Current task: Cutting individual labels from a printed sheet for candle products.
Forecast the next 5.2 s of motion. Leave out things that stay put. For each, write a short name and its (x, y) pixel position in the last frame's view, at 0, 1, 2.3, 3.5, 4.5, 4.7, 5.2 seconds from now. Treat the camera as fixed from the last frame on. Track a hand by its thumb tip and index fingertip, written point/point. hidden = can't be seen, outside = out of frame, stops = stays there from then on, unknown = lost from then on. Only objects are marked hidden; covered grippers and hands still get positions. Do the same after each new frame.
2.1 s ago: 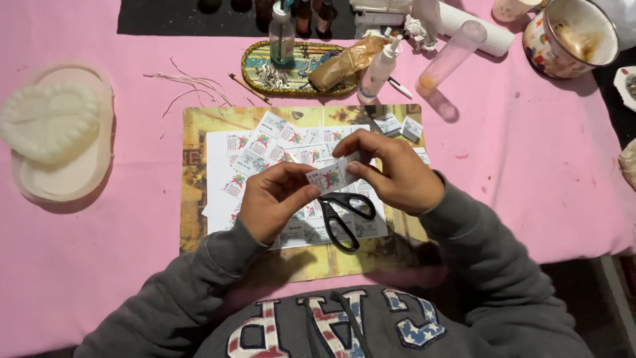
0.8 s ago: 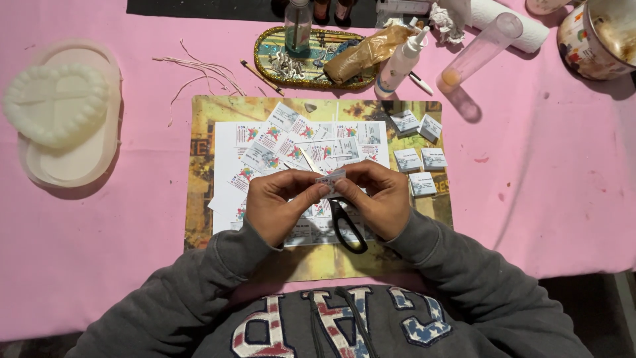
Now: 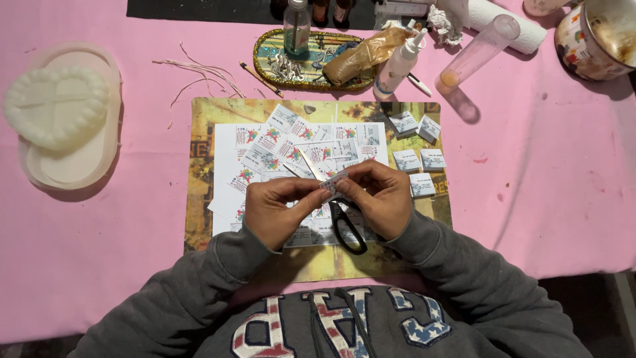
left hand: (324, 196)/(324, 187) (321, 196)/(321, 188) (315, 189)/(315, 186) (319, 201)/(321, 192) (317, 190)/(315, 186) (320, 195)/(321, 189) (306, 178)/(305, 178)
right hand: (342, 185)/(342, 178) (343, 185)/(342, 181) (335, 183)/(340, 180) (341, 201)/(342, 191) (338, 189)/(340, 179) (335, 193)/(339, 192) (351, 173)/(356, 176)

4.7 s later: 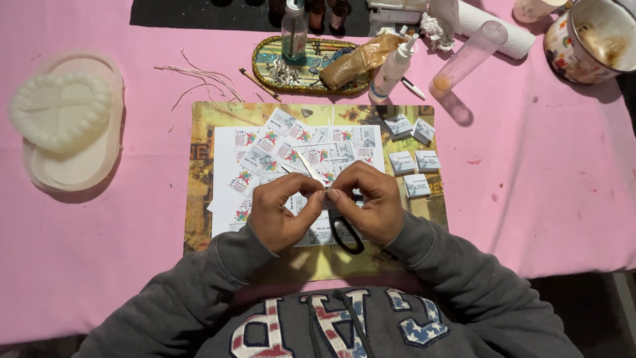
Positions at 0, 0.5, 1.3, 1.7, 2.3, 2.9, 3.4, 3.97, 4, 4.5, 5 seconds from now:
small printed label, folded over: (326, 194) (335, 179) (328, 192) (336, 194) (330, 196) (323, 184) (327, 183) (325, 184) (326, 185) (332, 190) (330, 180)
folded grey-white label: (401, 162) (401, 162) (401, 162) (401, 162) (401, 162) (401, 162) (401, 162) (405, 156) (405, 154) (345, 171) (334, 179)
left hand: (319, 196)/(320, 191) (305, 180)/(304, 180) (318, 197)/(321, 188) (307, 198)/(309, 191) (326, 204)/(325, 198) (309, 181)/(308, 180) (317, 181)/(313, 177) (313, 174)/(311, 178) (313, 175)/(311, 178) (323, 189)/(322, 184) (313, 182)/(321, 173)
right hand: (334, 195)/(338, 194) (349, 174)/(355, 177) (331, 196)/(333, 189) (347, 190)/(352, 189) (335, 199)/(338, 193) (347, 180)/(356, 171) (428, 168)/(432, 145) (413, 157)/(410, 145) (415, 154)/(411, 142) (364, 179)/(351, 162) (355, 181)/(341, 169)

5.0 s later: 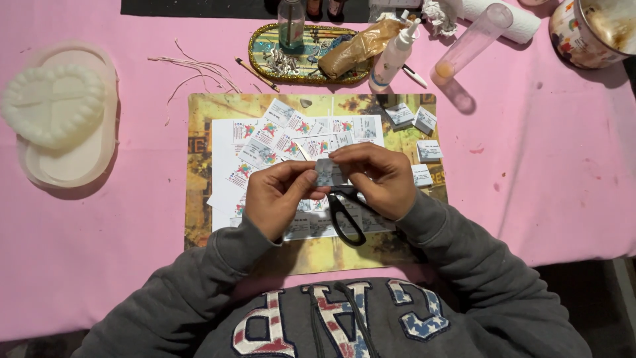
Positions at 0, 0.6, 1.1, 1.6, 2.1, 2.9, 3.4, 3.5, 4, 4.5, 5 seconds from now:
black-handled scissors: (334, 196) (334, 196) (334, 196) (334, 196) (334, 196) (328, 180) (378, 187) (384, 191) (410, 188) (410, 173) (413, 123)
small printed label, folded over: (329, 173) (331, 191) (330, 187) (334, 180) (394, 139) (397, 150) stops
folded grey-white label: (332, 171) (333, 190) (331, 187) (335, 180) (394, 139) (397, 150) stops
strip of printed labels: (322, 146) (322, 146) (322, 146) (322, 146) (322, 146) (322, 146) (327, 147) (330, 147) (333, 148) (327, 160) (322, 160)
left hand: (312, 174)/(320, 166) (320, 186)/(329, 179) (312, 174)/(333, 171) (316, 179)/(338, 177) (294, 149)/(299, 154) (296, 161)/(290, 133) (326, 155)/(340, 132) (321, 164)/(353, 137) (316, 167)/(345, 130) (313, 143)/(315, 131) (288, 149)/(282, 140)
right hand: (354, 173)/(339, 162) (344, 185)/(339, 175) (331, 198)/(337, 186) (332, 206)/(338, 177) (404, 138)/(399, 129) (337, 206)/(342, 178) (390, 212)/(391, 195) (400, 212)/(401, 200) (429, 214)/(418, 191) (400, 192)/(392, 160) (358, 159)/(383, 113)

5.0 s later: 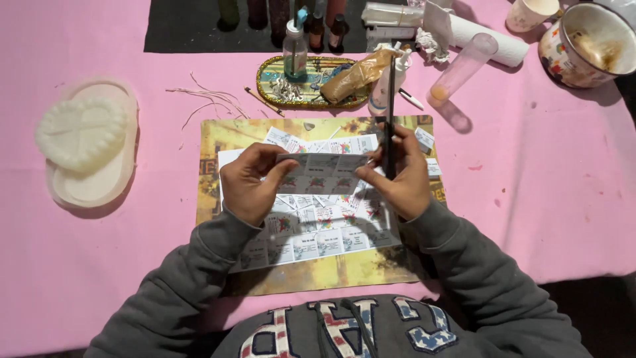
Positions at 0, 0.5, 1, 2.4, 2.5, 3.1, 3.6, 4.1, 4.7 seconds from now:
black-handled scissors: (389, 134) (408, 123) (389, 170) (372, 188) (348, 212) (317, 216) (306, 214) stops
strip of printed labels: (322, 173) (334, 152) (340, 152) (292, 126) (294, 123) (329, 157) (334, 158) stops
left hand: (291, 164)/(286, 156) (303, 166)/(303, 161) (300, 169)/(301, 160) (265, 156)/(266, 154) (268, 155)/(269, 154) (301, 183)/(304, 184) (306, 185)/(307, 184) (310, 186)/(311, 185) (310, 188)/(310, 187)
right hand: (358, 172)/(381, 128) (374, 154)/(394, 121) (387, 189)/(393, 157) (383, 197)/(347, 172) (364, 226)/(330, 199) (339, 244)/(314, 229) (335, 244)/(315, 221) stops

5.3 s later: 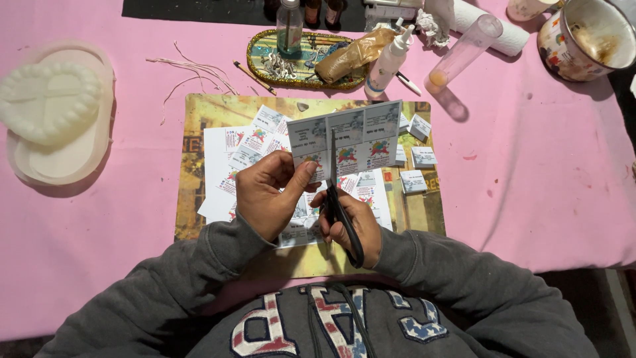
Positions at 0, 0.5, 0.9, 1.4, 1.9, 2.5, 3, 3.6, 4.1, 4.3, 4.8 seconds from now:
black-handled scissors: (333, 192) (332, 195) (332, 195) (332, 197) (325, 202) (326, 201) (330, 203) (327, 207) (320, 210) (314, 208) (312, 208)
strip of printed labels: (345, 141) (340, 134) (339, 134) (334, 133) (326, 146) (329, 148) (335, 154) (326, 159) (342, 209) (331, 195) (325, 171)
single flat printed label: hidden hidden hidden hidden hidden hidden hidden hidden (298, 173) (288, 163) (293, 224)
left hand: (310, 169)/(310, 168) (306, 165)/(309, 161) (305, 164)/(308, 166) (305, 165)/(307, 168) (289, 152)/(295, 150) (295, 156)/(301, 159) (302, 164)/(310, 162) (307, 163)/(312, 147) (302, 160)/(303, 151) (294, 150)/(288, 133) (296, 154)/(274, 109)
right hand: (337, 229)/(314, 204) (334, 230)/(317, 211) (328, 229)/(319, 215) (323, 228)/(321, 220) (317, 235)/(319, 224) (317, 234)/(319, 225) (319, 232)/(320, 223) (314, 236)/(321, 235) (308, 236)/(315, 178) (306, 239)/(304, 222) (306, 239)/(309, 234)

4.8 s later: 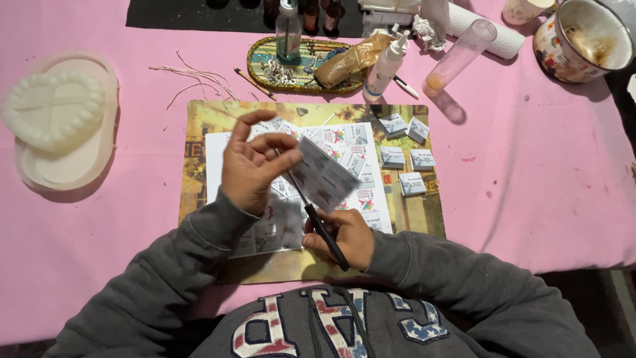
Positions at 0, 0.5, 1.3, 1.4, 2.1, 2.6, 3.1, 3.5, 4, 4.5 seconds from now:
black-handled scissors: (311, 211) (313, 213) (330, 200) stops
strip of printed labels: (323, 174) (271, 118) (313, 146) (315, 148) (317, 151) (314, 148) (313, 146) (314, 146) (318, 152) (322, 158)
left hand: (294, 158)/(272, 115) (238, 119)/(223, 102) (283, 152)/(278, 147) (284, 154)/(280, 149) (287, 156)/(283, 152) (284, 155)/(278, 150) (283, 153)/(277, 148) (283, 153)/(278, 149) (286, 155)/(283, 152) (293, 160)/(290, 160)
right hand: (306, 242)/(309, 237) (309, 245)/(312, 236) (331, 238)/(315, 219) (331, 237)/(315, 220) (330, 236)/(314, 220) (328, 234)/(317, 219) (322, 232)/(320, 222) (319, 233)/(322, 225) stops

